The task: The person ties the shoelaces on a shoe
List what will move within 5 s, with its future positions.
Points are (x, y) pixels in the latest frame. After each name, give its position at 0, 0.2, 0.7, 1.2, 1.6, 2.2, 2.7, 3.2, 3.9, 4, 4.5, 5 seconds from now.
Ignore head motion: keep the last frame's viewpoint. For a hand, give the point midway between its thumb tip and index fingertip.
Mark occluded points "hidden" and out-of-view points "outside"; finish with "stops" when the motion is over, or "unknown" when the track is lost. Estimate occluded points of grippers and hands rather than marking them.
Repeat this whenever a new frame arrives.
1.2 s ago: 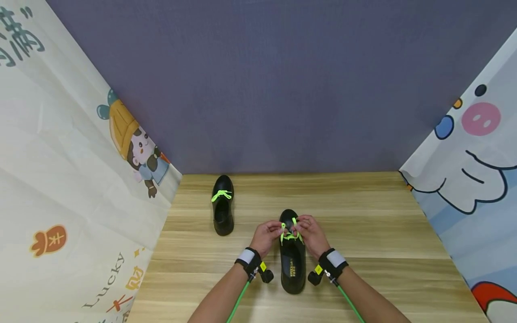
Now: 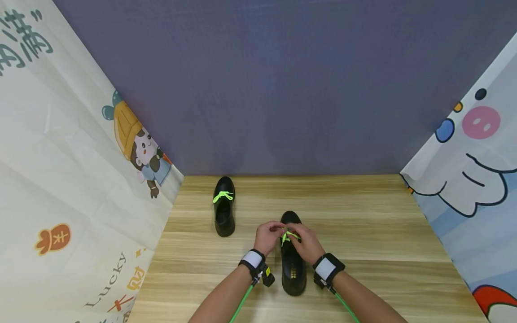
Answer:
left hand: (288, 229) (289, 229) (291, 231) (291, 232) (290, 233) (289, 234) (289, 233) (290, 235) (286, 236) (285, 236) (280, 240) (277, 243)
right hand: (289, 233) (290, 233) (292, 237) (293, 237) (290, 240) (290, 240) (290, 239) (292, 237) (297, 240) (298, 240) (300, 244) (303, 245)

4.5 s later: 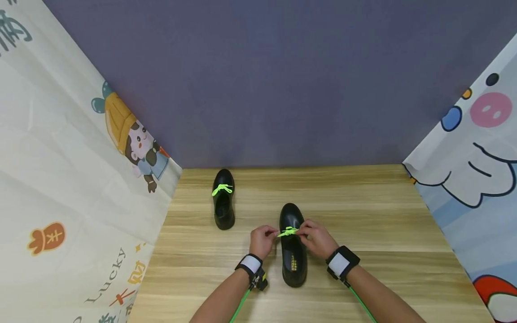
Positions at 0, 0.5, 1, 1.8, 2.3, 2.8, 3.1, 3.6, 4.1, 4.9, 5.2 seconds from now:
left hand: (281, 233) (278, 237) (280, 236) (281, 237) (282, 236) (282, 237) (279, 238) (281, 236) (286, 230) (314, 251) (310, 249)
right hand: (301, 238) (304, 238) (299, 235) (302, 234) (313, 232) (301, 240) (304, 239) (302, 237) (311, 230) (318, 234) (318, 235)

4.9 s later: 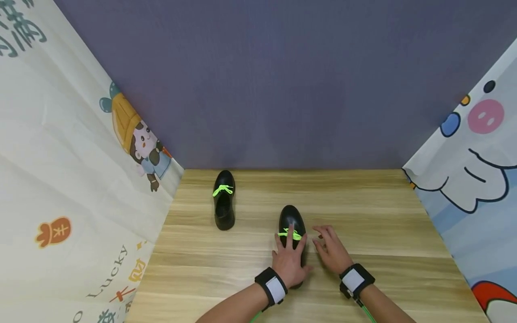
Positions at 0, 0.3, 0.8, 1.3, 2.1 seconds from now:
black leather shoe: (292, 245) (293, 245) (287, 234) (273, 218) (257, 199)
neon green shoelace: (290, 234) (289, 233) (282, 223) (268, 207) (252, 189)
left hand: (313, 252) (308, 250) (300, 238) (285, 221) (266, 201)

